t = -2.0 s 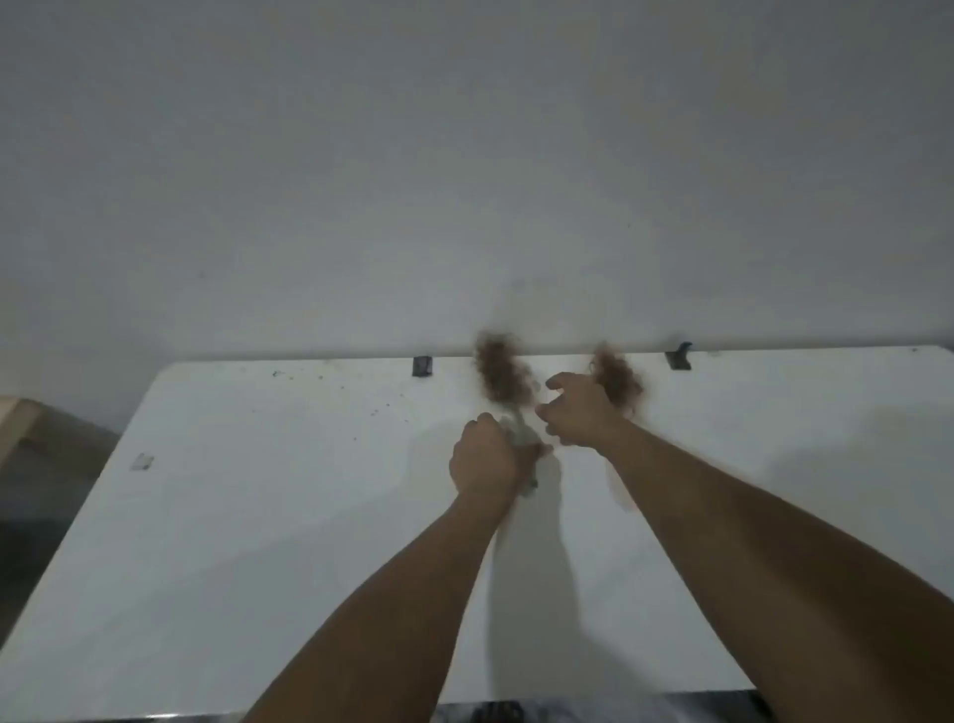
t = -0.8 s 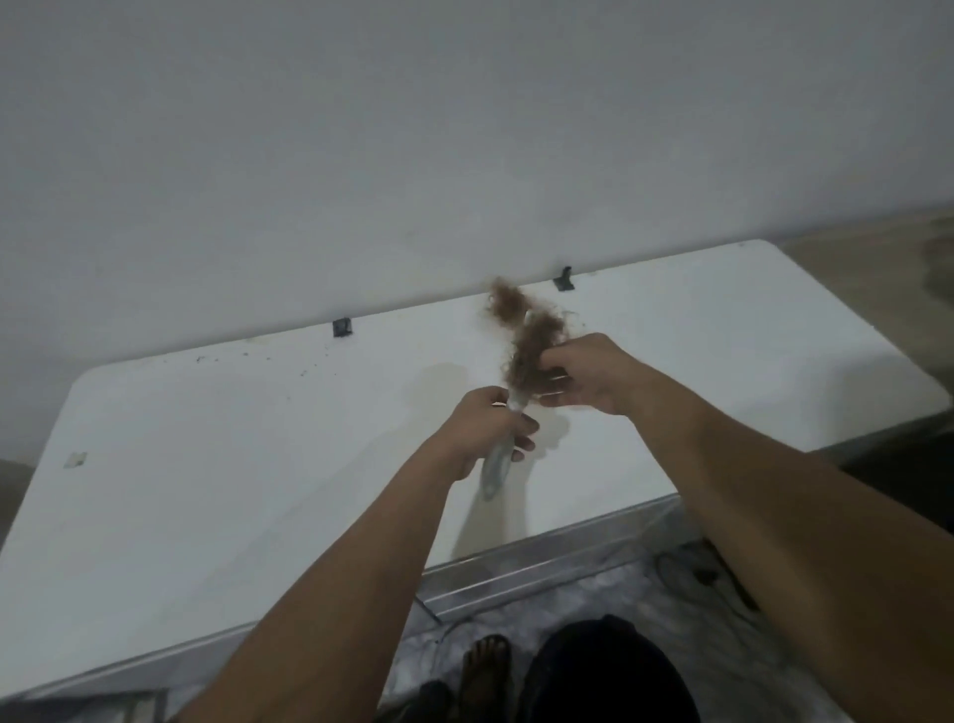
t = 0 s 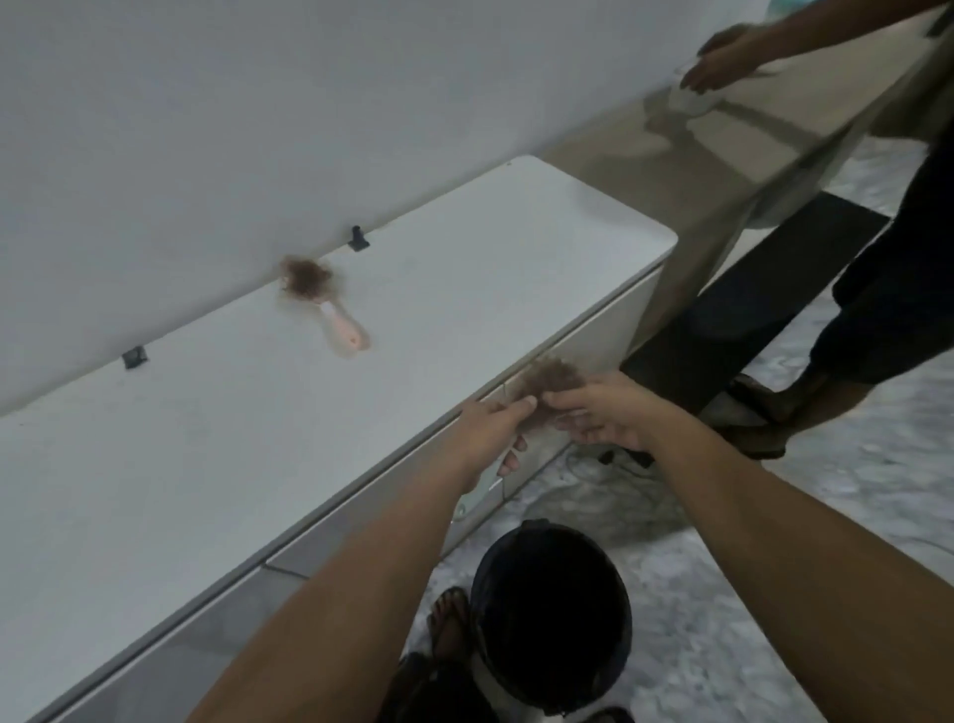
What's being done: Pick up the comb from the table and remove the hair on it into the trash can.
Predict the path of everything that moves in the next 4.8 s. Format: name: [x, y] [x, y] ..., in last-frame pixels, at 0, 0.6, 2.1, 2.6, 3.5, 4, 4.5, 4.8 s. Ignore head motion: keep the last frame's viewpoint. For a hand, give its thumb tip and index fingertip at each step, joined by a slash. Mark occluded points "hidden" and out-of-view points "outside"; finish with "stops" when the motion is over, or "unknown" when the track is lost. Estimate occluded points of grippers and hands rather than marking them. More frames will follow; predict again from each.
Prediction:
pale green comb: [511, 435] [544, 509] [507, 590] [504, 572] [497, 564] [516, 587] [499, 574] [513, 585]
left hand: [533, 398]/[531, 421] [579, 497]/[563, 511] [534, 580]/[523, 588] [528, 554]/[515, 567] [524, 545]/[512, 556] [540, 574]/[526, 586] [519, 546]/[514, 561] [538, 568]/[526, 580]
right hand: [539, 400]/[544, 396] [589, 492]/[594, 475] [552, 605]/[554, 603] [566, 611]/[565, 609] [569, 610]/[570, 617] [528, 605]/[560, 587] [575, 622]/[566, 635] [542, 611]/[573, 586]

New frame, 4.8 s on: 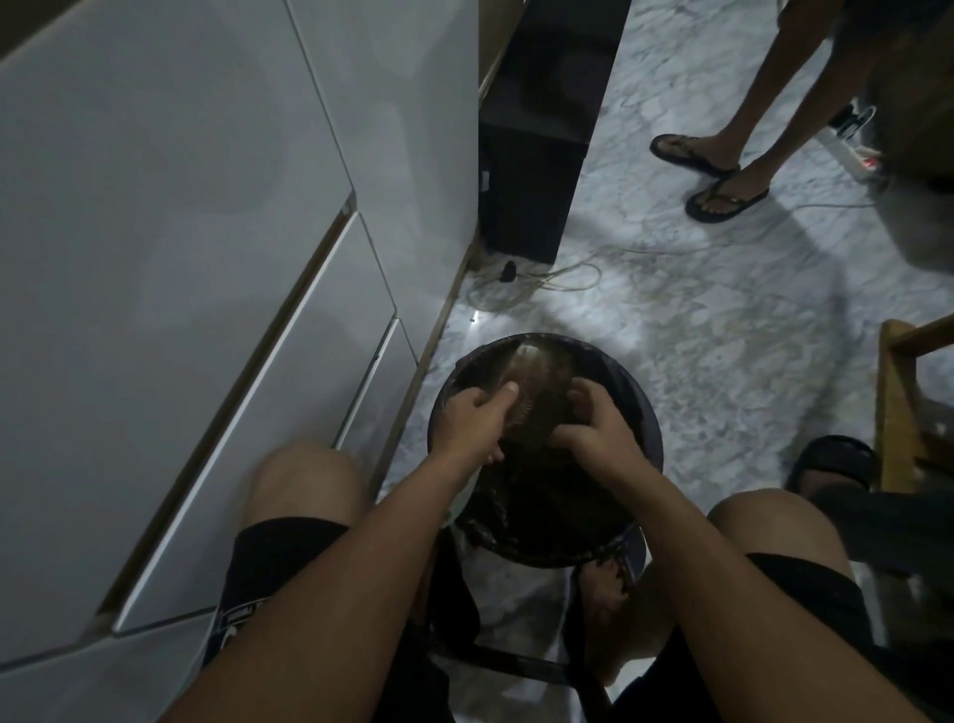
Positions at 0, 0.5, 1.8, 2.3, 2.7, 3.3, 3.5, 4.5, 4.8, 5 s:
pale green comb: [490, 428] [473, 417] [492, 426] [498, 426] [459, 424] [502, 424] [485, 420] [496, 418] [485, 410] [469, 402]
left hand: [514, 381]/[503, 413] [498, 376]/[488, 403] [514, 390]/[499, 418] [525, 389]/[514, 417] [475, 362]/[473, 391] [509, 386]/[513, 409] [503, 371]/[500, 398] [519, 384]/[506, 412] [517, 379]/[498, 411] [498, 363]/[482, 401]
right hand: [548, 435]/[569, 382] [596, 398]/[595, 395] [590, 392]/[573, 409] [534, 432]/[553, 383] [570, 420]/[558, 438] [535, 420]/[551, 382] [556, 411]/[541, 424] [556, 411]/[563, 399] [551, 409]/[551, 407] [561, 407]/[562, 411]

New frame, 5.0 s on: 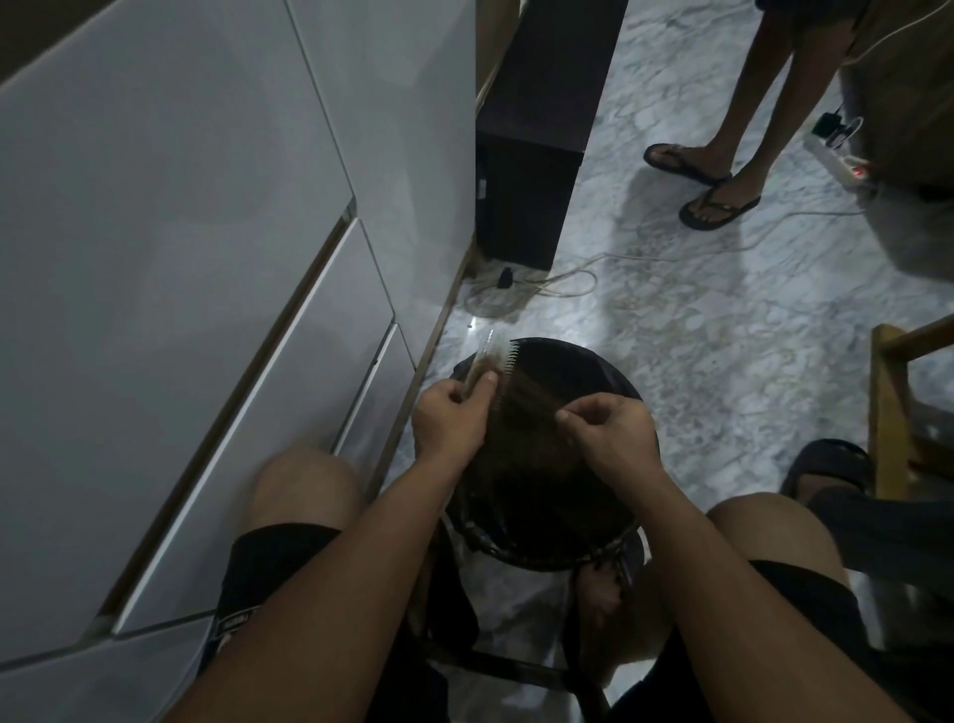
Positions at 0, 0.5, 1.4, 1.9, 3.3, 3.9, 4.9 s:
pale green comb: [468, 405] [494, 411] [483, 435] [458, 413] [496, 441] [497, 432] [484, 425]
left hand: [496, 367]/[481, 405] [520, 391]/[505, 416] [531, 373]/[518, 415] [488, 359]/[478, 406] [514, 404]/[516, 430] [525, 400]/[513, 431] [509, 384]/[499, 424]
right hand: [558, 410]/[560, 414] [523, 440]/[535, 417] [568, 415]/[567, 449] [593, 414]/[595, 446] [541, 428]/[556, 382] [600, 405]/[590, 405] [562, 417]/[559, 415]

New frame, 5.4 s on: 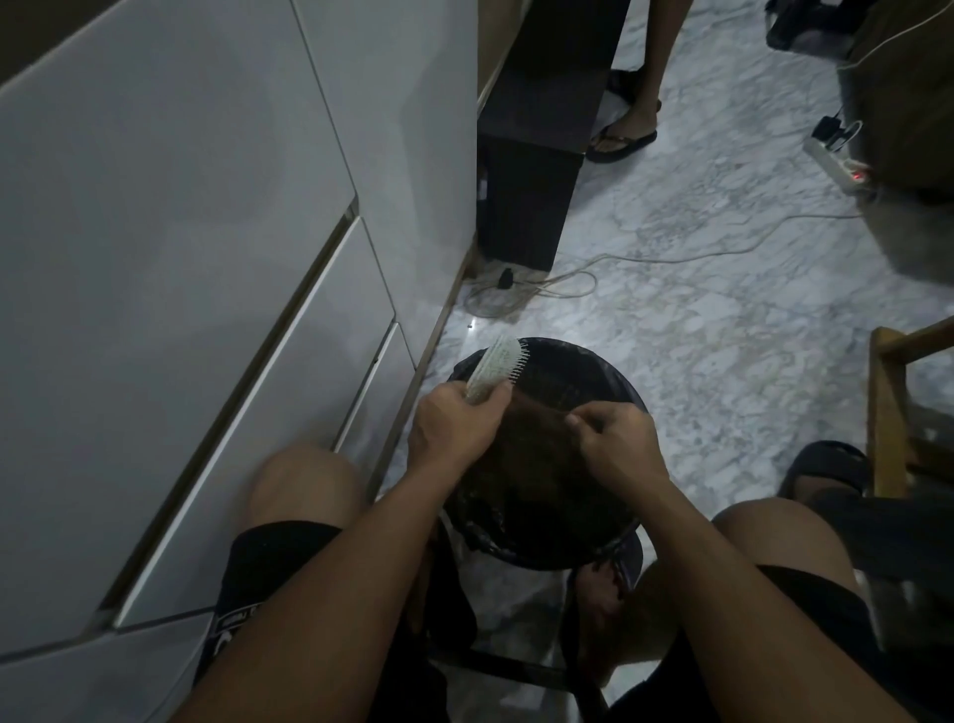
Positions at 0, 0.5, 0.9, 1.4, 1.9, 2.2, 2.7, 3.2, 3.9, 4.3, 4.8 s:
pale green comb: [468, 413] [484, 406] [484, 410] [467, 400] [498, 421] [485, 414] [507, 424] [496, 411] [518, 427] [515, 425] [523, 428]
left hand: [507, 377]/[486, 406] [513, 379]/[489, 417] [508, 380]/[487, 418] [488, 367]/[480, 405] [505, 398]/[510, 429] [499, 379]/[498, 412] [506, 428]/[510, 435] [503, 394]/[508, 399] [526, 413]/[529, 417] [520, 410]/[523, 409] [530, 416]/[530, 410]
right hand: [572, 415]/[563, 419] [569, 434]/[560, 405] [548, 419]/[544, 418] [567, 423]/[560, 429] [531, 434]/[549, 427] [555, 442]/[552, 439] [526, 435]/[560, 404] [572, 419]/[570, 419] [552, 413]/[559, 395] [560, 419]/[555, 412] [557, 419]/[558, 419]

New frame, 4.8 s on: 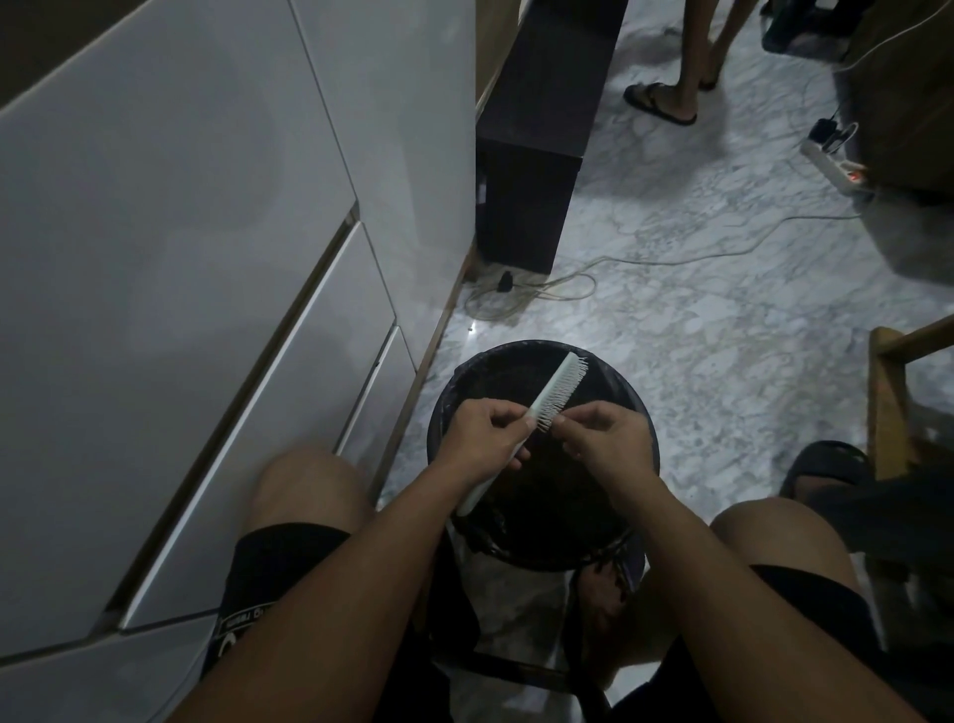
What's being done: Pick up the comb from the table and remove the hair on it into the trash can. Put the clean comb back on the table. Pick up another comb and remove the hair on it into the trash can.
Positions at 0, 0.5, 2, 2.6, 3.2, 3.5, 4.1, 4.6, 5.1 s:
pale green comb: [523, 429] [531, 434] [377, 122] hidden outside outside outside outside outside
left hand: [530, 416]/[529, 412] [536, 426]/[538, 419] [370, 54]/[290, 29] unknown
right hand: [556, 420]/[558, 420] [580, 408]/[578, 406] outside unknown

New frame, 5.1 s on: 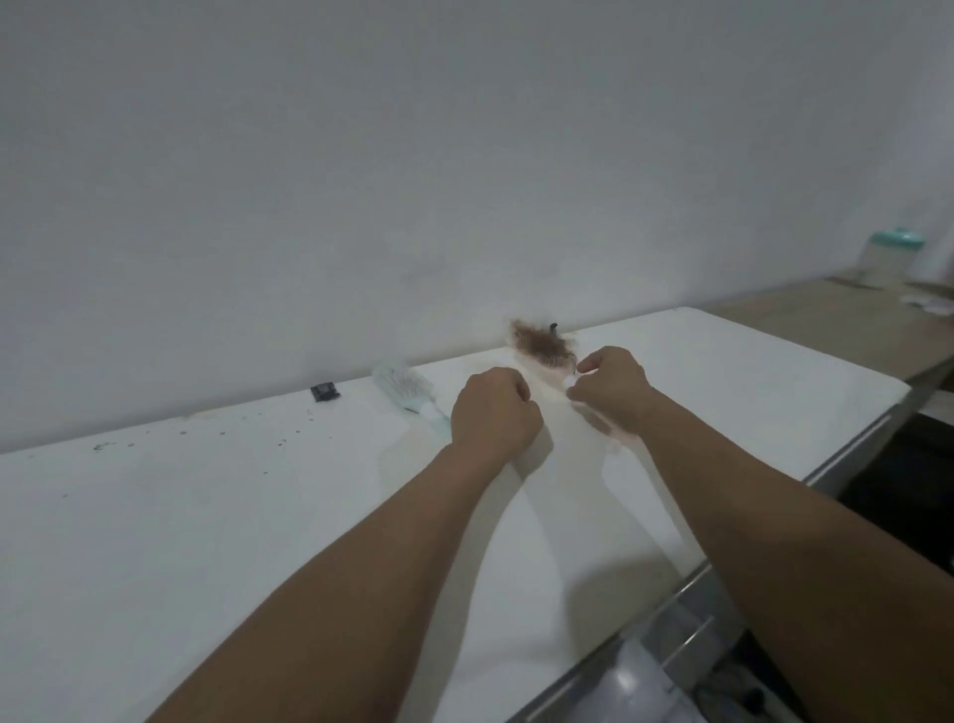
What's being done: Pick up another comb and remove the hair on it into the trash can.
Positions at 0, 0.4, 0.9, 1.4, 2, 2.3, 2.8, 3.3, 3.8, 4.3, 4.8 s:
pink comb: [574, 379] [661, 404] [847, 496] [934, 677] outside outside outside outside outside outside outside
left hand: [519, 403]/[526, 399] [620, 436]/[623, 429] [892, 596]/[857, 621] outside outside outside outside outside outside outside outside
right hand: [578, 395]/[582, 385] [659, 429]/[665, 421] [853, 527]/[846, 518] [944, 717]/[938, 704] outside outside outside outside outside outside outside

